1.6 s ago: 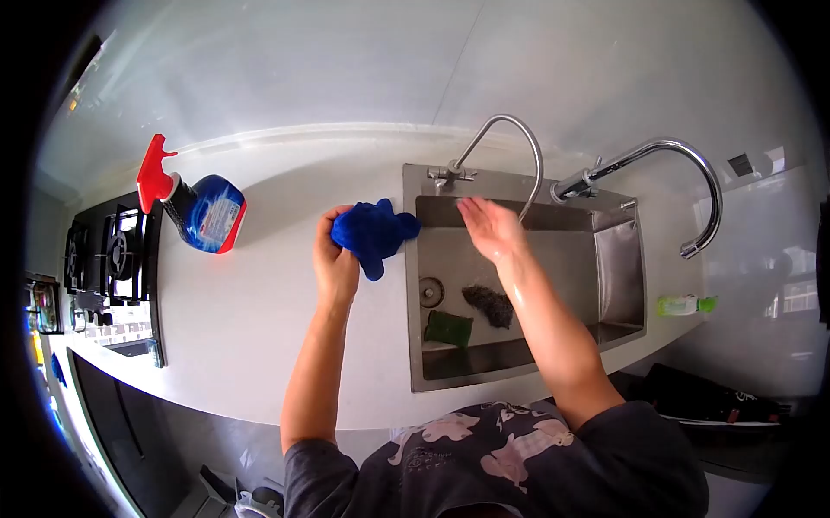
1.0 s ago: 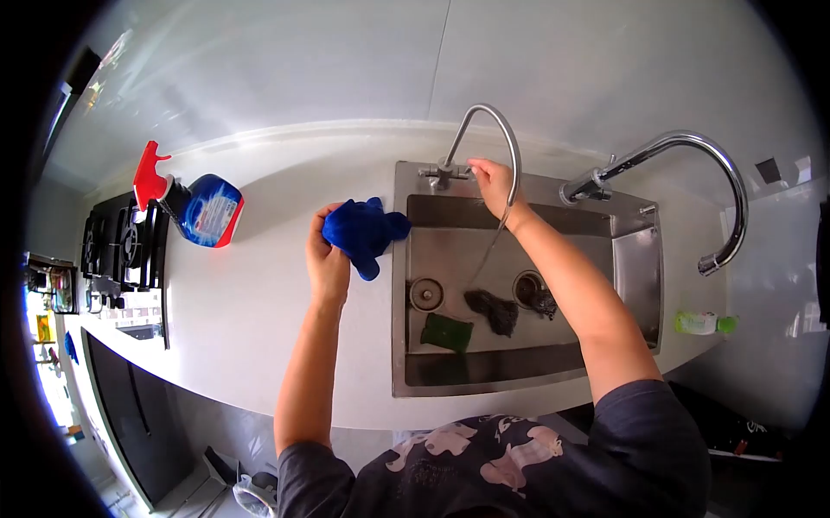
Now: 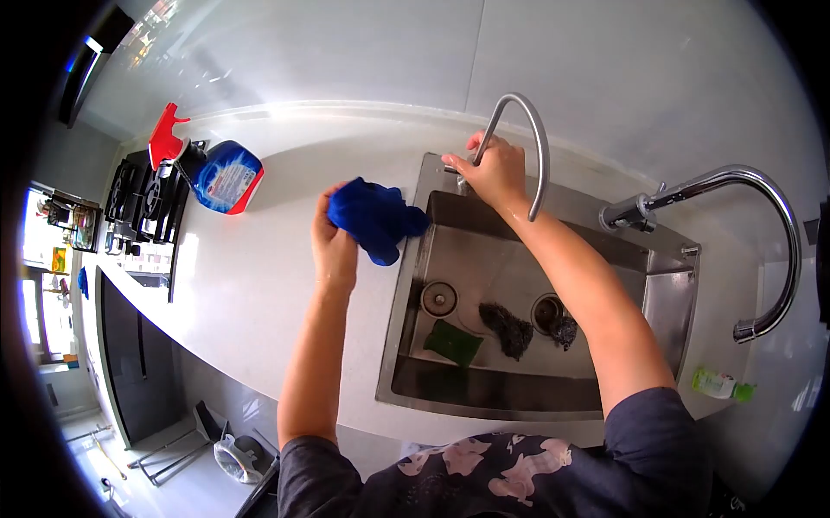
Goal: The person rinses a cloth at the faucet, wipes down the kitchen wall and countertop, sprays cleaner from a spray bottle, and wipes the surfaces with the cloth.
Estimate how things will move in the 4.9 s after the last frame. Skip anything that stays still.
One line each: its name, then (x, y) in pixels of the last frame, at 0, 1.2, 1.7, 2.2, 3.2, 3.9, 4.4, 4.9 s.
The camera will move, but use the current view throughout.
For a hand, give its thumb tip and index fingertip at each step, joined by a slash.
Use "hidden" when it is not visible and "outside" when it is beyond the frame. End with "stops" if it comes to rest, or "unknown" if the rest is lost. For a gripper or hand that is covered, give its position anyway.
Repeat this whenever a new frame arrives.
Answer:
blue cloth: (375, 218) (408, 230) (388, 220) (390, 319) (583, 297) (522, 121) (393, 22) (436, 115)
small faucet's metal handle: (475, 170) (494, 175) stops
left hand: (355, 199)/(351, 185) (448, 238)/(463, 218) (376, 233)/(384, 202) (363, 335)/(374, 308) (533, 368)/(537, 318) (366, 327)/(366, 309) (355, 305)/(360, 292) (373, 299)/(388, 288)
right hand: (448, 163)/(474, 151) (549, 298)/(562, 276) (585, 322)/(598, 301) (514, 326)/(516, 310) (610, 280)/(593, 265) (516, 142)/(501, 129) (406, 63)/(360, 39) (446, 131)/(432, 126)

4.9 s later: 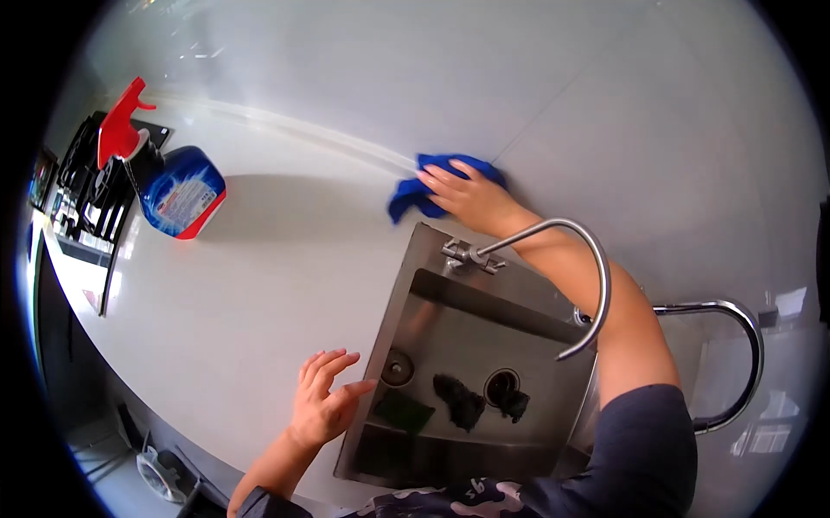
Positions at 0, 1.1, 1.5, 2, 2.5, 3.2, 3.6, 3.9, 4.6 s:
blue cloth: (441, 181) (460, 205) (595, 276) (590, 281) (601, 298) (558, 274) (507, 306) (534, 275) (538, 284)
large chrome faucet's lever handle: (634, 298) (634, 298) (634, 298) (634, 298) (634, 298) (634, 298) (638, 306) (643, 310) (648, 313)
left hand: (348, 389)/(368, 383) (307, 375)/(326, 370) (346, 378)/(371, 380) (591, 291)/(583, 276) (600, 271)/(596, 273) (570, 292)/(571, 272) (533, 315)/(540, 301) (579, 244)/(590, 219) (599, 383)/(611, 384)
right hand: (448, 203)/(433, 192) (479, 238)/(459, 229) (575, 287)/(575, 279) (624, 363)/(632, 352) (602, 322)/(619, 299) (569, 324)/(581, 306) (642, 306)/(639, 291) (639, 321)/(643, 302) (619, 397)/(615, 393)

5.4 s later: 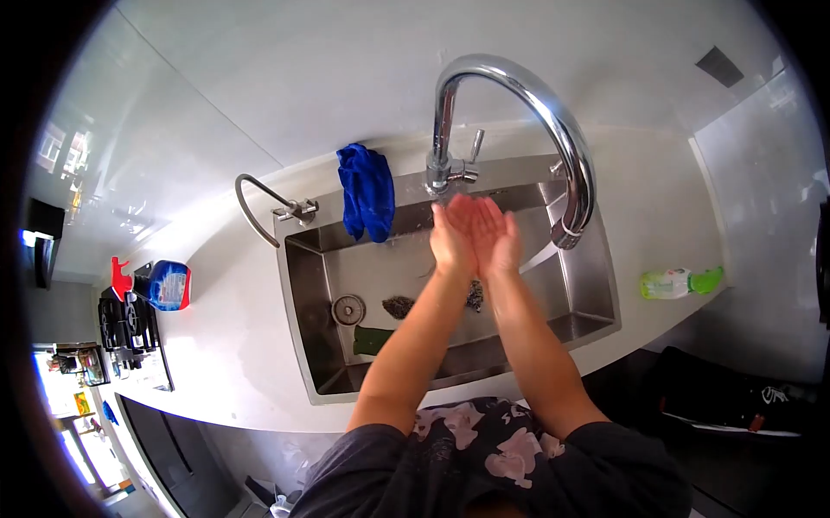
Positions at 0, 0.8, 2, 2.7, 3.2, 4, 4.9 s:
left hand: (433, 204)/(460, 195) (421, 158)/(456, 147) (571, 171)/(577, 171) (489, 220)/(515, 212) (458, 196)/(507, 177) (380, 226)/(385, 213) (383, 278)/(388, 269)
right hand: (510, 210)/(485, 198) (516, 166)/(482, 148) (549, 240)/(527, 230) (550, 235)/(523, 225) (560, 218)/(514, 198) (448, 145)/(450, 139) (454, 117)/(460, 114)

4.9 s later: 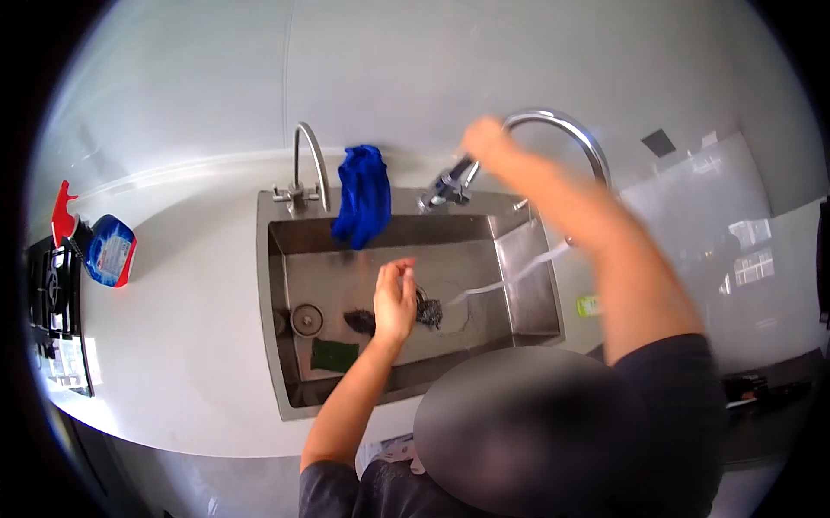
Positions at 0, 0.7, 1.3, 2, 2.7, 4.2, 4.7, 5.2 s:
small steel wool ball: (429, 312) (429, 312) (429, 312) (429, 312) (429, 315) (505, 95) (520, 98) (488, 108)
left hand: (408, 270)/(409, 264) (500, 240)/(514, 235) (471, 266)/(479, 252) (496, 107)/(508, 113) (388, 226)/(384, 197) (585, 201)/(565, 157) (584, 196)/(568, 155) (586, 195)/(572, 156)
right hand: (479, 146)/(482, 146) (548, 239)/(535, 242) (523, 253)/(513, 251) (531, 121)/(497, 123) (456, 320)/(450, 308) (561, 124)/(563, 114) (576, 128)/(575, 114) (543, 128)/(540, 111)

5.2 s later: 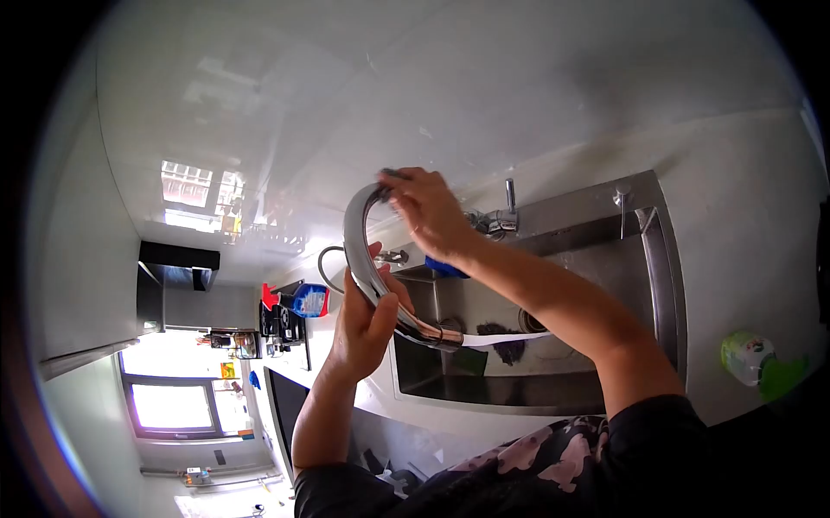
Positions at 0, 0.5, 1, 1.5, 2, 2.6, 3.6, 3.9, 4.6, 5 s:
blue cloth: (444, 265) (444, 265) (444, 265) (444, 265) (444, 265) (444, 265) (467, 264) (474, 290) (512, 339) (514, 354)
small steel wool ball: (392, 177) (416, 188) (527, 260) (593, 308) stops
large chrome faucet's lever handle: (510, 196) (510, 196) (510, 196) (510, 196) (510, 196) (510, 196) (493, 201) (464, 212) (447, 227) (480, 199)
left hand: (390, 295)/(375, 244) (385, 293)/(380, 261) (368, 310)/(407, 270) (461, 315)/(478, 301) (318, 235)/(334, 200) (456, 232)/(449, 214) (470, 273)/(471, 264) (463, 290)/(468, 284) (472, 330)/(463, 305) (514, 228)/(488, 197)
right hand: (394, 193)/(377, 179) (418, 194)/(417, 192) (545, 292)/(545, 281) (524, 297)/(498, 299) (369, 184)/(353, 185) (442, 248)/(447, 220) (505, 188)/(507, 183) (483, 196)/(493, 180) (512, 338)/(521, 329) (512, 361)/(520, 349)

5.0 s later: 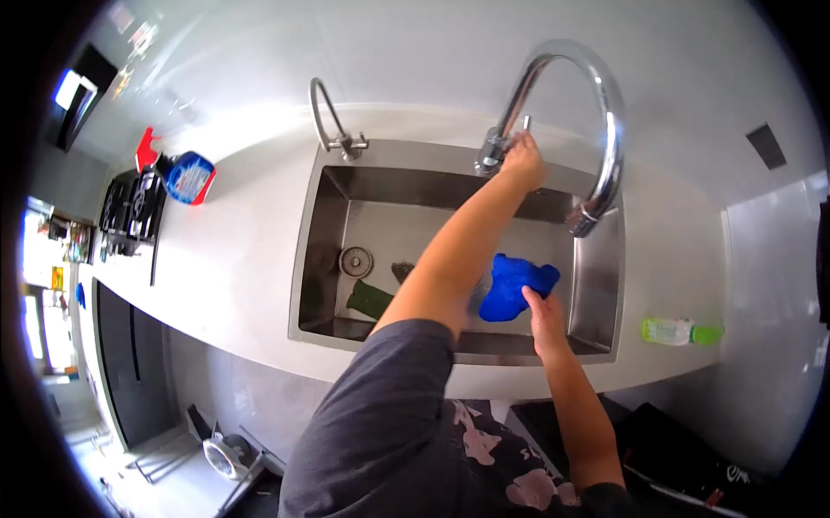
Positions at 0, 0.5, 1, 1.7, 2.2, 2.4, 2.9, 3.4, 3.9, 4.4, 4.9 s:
blue cloth: (516, 285) (503, 264) (498, 271) (535, 256) (501, 279) (500, 283) (526, 278) (517, 260) (511, 269) (509, 278) (515, 264)
left hand: (537, 166)/(519, 131) (535, 181)/(534, 148) (509, 257)/(505, 252) (533, 270)/(527, 260) (515, 254)/(516, 266) (511, 271)/(512, 261) (512, 248)/(491, 247) (509, 246)/(518, 264) (511, 278)/(498, 258) (517, 266)/(527, 254) (556, 155)/(559, 150)
right hand: (524, 290)/(521, 281) (541, 253)/(520, 244) (517, 263)/(522, 259) (526, 246)/(530, 259) (508, 294)/(504, 274) (529, 300)/(539, 267) (538, 259)/(535, 242) (513, 240)/(521, 249) (531, 251)/(525, 250) (523, 274)/(529, 256) (545, 251)/(535, 251)

